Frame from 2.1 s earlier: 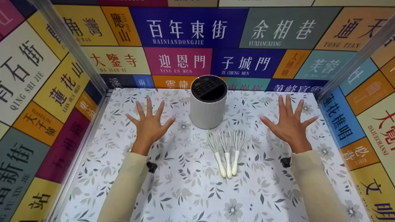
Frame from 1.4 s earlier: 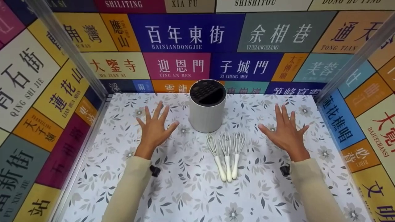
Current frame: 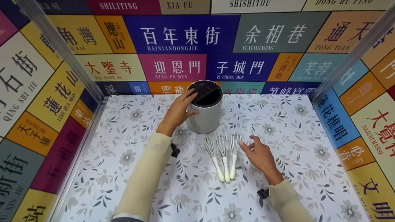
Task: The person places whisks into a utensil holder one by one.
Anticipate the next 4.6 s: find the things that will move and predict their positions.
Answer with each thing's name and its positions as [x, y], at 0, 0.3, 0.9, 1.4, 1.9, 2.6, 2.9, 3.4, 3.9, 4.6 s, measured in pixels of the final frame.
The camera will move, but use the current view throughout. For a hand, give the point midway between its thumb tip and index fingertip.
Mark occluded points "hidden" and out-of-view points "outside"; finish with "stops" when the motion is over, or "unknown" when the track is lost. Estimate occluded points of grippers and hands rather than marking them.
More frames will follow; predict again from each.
white whisk: [235, 156] [235, 156] [235, 156] [235, 156] [235, 155] [237, 149] [239, 144] [238, 135] [233, 123] [230, 100]
right hand: [249, 136] [245, 141] [243, 149] [240, 153] [238, 155] [240, 148] [241, 143] [240, 132] [236, 120] [232, 99]

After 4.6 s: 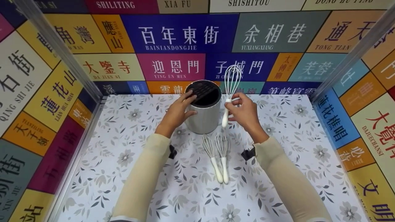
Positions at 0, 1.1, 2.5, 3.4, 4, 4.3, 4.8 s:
white whisk: [228, 101] [222, 79] [216, 90] [214, 93] [210, 97] stops
right hand: [231, 99] [225, 77] [224, 80] [222, 80] [222, 80] [224, 82] [233, 95]

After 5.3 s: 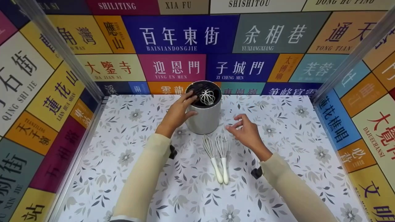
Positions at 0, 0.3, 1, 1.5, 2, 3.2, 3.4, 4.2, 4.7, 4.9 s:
white whisk: [223, 158] [223, 158] [223, 158] [223, 158] [224, 158] [227, 141] [228, 134] [228, 107] [228, 91] [227, 86]
right hand: [234, 120] [234, 131] [229, 148] [227, 153] [227, 154] [231, 136] [232, 129] [232, 101] [232, 85] [233, 79]

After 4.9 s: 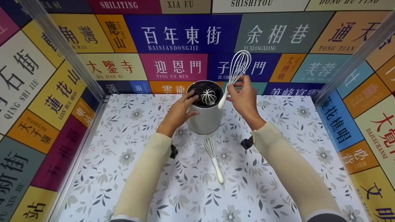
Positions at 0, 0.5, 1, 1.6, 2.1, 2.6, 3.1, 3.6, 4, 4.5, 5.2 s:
white whisk: [229, 86] [225, 79] [222, 85] [219, 88] [217, 87] stops
right hand: [235, 79] [232, 72] [229, 77] [227, 75] [227, 77] [229, 83] [232, 94] [230, 113] [223, 131] [219, 146] [218, 156]

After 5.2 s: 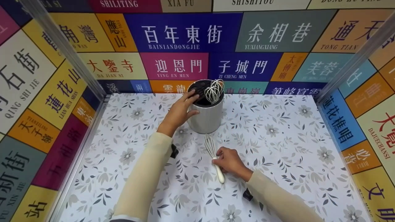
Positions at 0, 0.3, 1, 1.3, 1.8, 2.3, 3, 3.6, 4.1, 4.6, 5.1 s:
white whisk: [215, 158] [215, 158] [213, 154] [213, 149] [213, 135] [212, 118] [210, 93] [210, 88] [209, 92] [208, 97] [202, 100]
right hand: [218, 155] [219, 156] [218, 151] [216, 145] [217, 132] [216, 114] [214, 90] [214, 84] [213, 92] [215, 96] [215, 96]

